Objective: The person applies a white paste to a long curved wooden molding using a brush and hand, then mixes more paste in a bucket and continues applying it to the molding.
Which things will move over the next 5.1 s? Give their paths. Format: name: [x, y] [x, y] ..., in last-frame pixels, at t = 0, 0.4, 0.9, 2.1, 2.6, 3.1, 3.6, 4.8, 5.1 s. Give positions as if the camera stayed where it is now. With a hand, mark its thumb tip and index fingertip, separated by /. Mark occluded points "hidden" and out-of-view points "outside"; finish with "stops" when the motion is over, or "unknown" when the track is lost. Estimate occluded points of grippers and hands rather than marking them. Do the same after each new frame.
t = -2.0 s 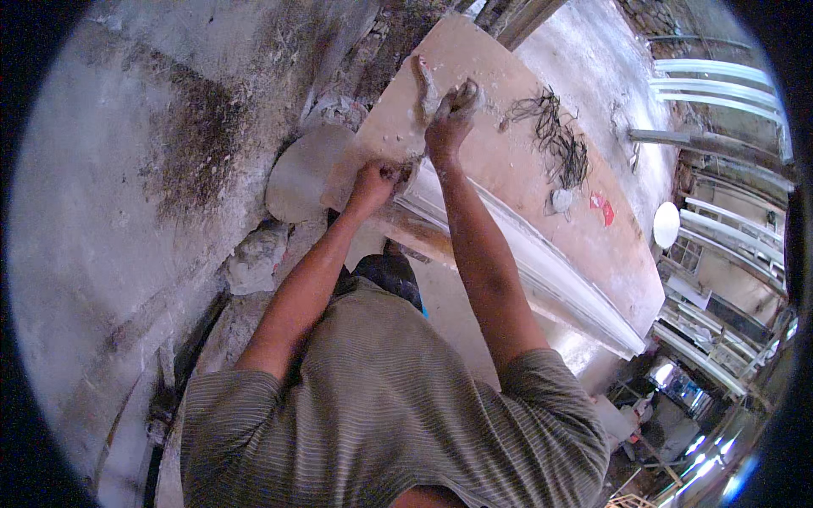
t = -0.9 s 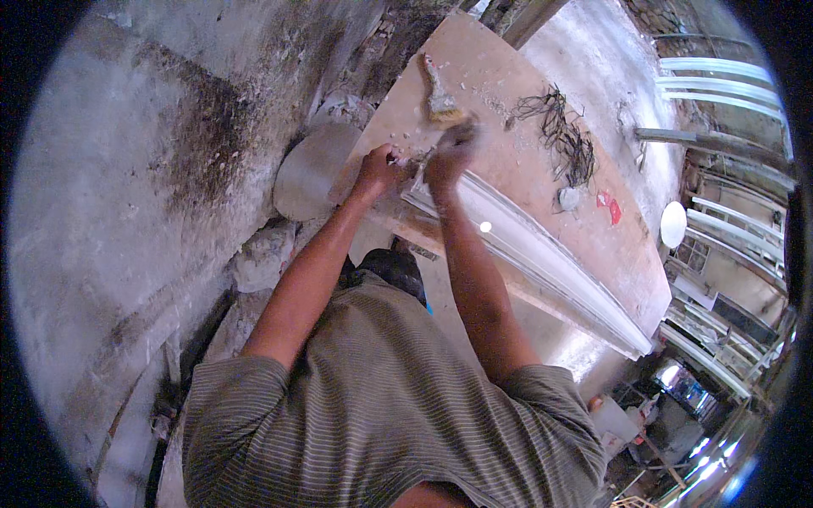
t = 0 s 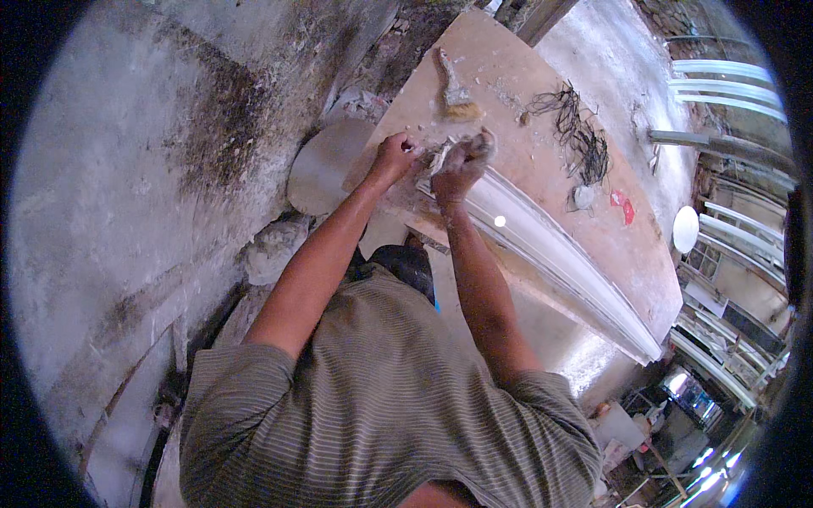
metal putty knife: [465, 151] [460, 147] [470, 156] [487, 173] [493, 166] [518, 190] [513, 163] [439, 120] [417, 124]
paintbrush with red-tipped handle: [455, 93] [455, 93] [455, 93] [455, 93] [455, 93] [455, 93] [445, 96] [409, 146] [446, 141]
left hand: [422, 152]/[414, 150] [420, 150]/[413, 146] [422, 149]/[413, 147] [432, 157]/[424, 145] [428, 146]/[417, 145] [420, 124]/[416, 118] [435, 88]/[452, 76] [411, 136]/[414, 140] [427, 139]/[430, 149]
right hand: [463, 143]/[481, 131] [464, 134]/[479, 123] [484, 139]/[501, 132] [517, 162]/[518, 162] [515, 148]/[522, 142] [539, 185]/[542, 183] [515, 183]/[519, 182] [436, 156]/[443, 130] [436, 164]/[444, 136]

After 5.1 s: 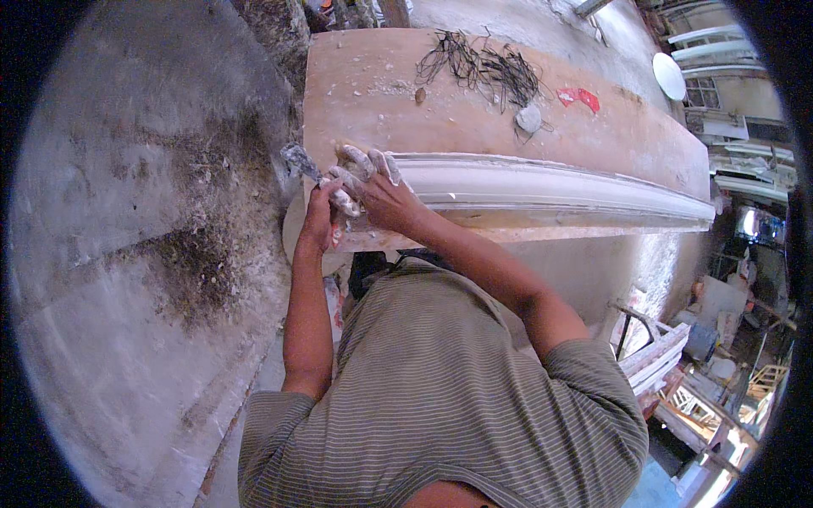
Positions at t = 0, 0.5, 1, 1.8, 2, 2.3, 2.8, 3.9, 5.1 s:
metal putty knife: [318, 177] [302, 184] [346, 168] [371, 157] [450, 161] [340, 161] [461, 164] [539, 168] [450, 160]
paintbrush with red-tipped handle: [351, 170] [365, 158] [519, 160] [513, 198] [461, 200] [441, 185] [561, 182] [588, 204] [563, 202]
left hand: [334, 181]/[346, 184] [310, 169]/[310, 164] [331, 185]/[336, 171] [367, 164]/[368, 153] [435, 162]/[440, 150] [345, 167]/[354, 155] [440, 166]/[456, 158] [515, 171]/[523, 165] [444, 170]/[442, 156]
right hand: [353, 195]/[341, 171] [363, 173]/[361, 159] [507, 162]/[512, 153] [508, 195]/[512, 182] [453, 214]/[450, 194] [442, 199]/[433, 177] [561, 182]/[567, 173] [592, 202]/[595, 195] [567, 200]/[567, 189]

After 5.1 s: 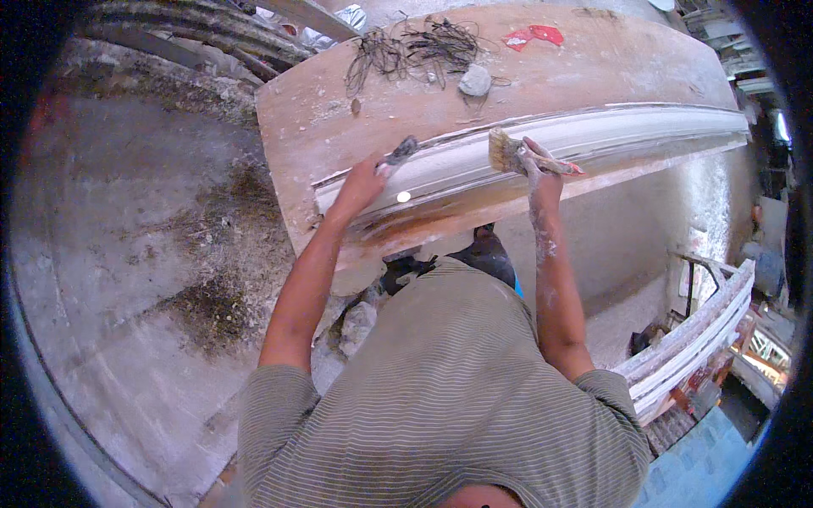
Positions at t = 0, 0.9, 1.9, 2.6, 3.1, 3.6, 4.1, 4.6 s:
metal putty knife: [393, 159] [542, 117] [591, 112] [635, 109] [499, 140] [501, 127] [585, 108] [657, 98]
paintbrush with red-tipped handle: [523, 156] [625, 169] [653, 152] [686, 142] [592, 115] [675, 118] [691, 134] [708, 140]
left hand: [388, 170]/[385, 157] [527, 126]/[528, 112] [584, 114]/[587, 108] [629, 113]/[630, 108] [501, 155]/[494, 141] [502, 136]/[494, 129] [584, 116]/[577, 110] [654, 103]/[647, 97]
right hand: [525, 152]/[525, 140] [630, 166]/[629, 157] [655, 147]/[653, 140] [688, 140]/[687, 134] [599, 115]/[593, 108] [680, 122]/[678, 118] [694, 137]/[693, 131] [712, 143]/[711, 139]

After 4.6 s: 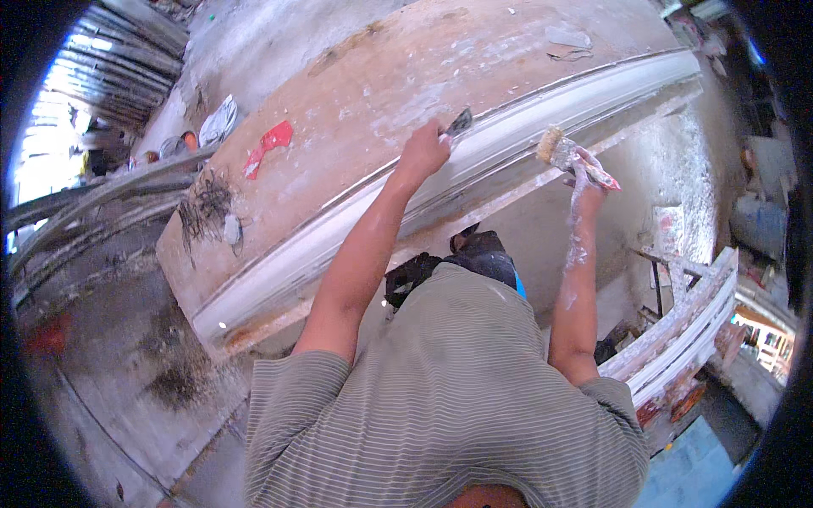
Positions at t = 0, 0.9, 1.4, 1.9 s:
metal putty knife: [451, 130] [479, 123] [469, 129] [385, 188]
paintbrush with red-tipped handle: [570, 156] [593, 172] [614, 159] [568, 117]
left hand: [441, 141]/[433, 136] [464, 133]/[466, 122] [456, 141]/[459, 129] [388, 189]/[384, 177]
right hand: [578, 159]/[579, 150] [600, 179]/[601, 170] [622, 162]/[622, 153] [575, 124]/[569, 116]

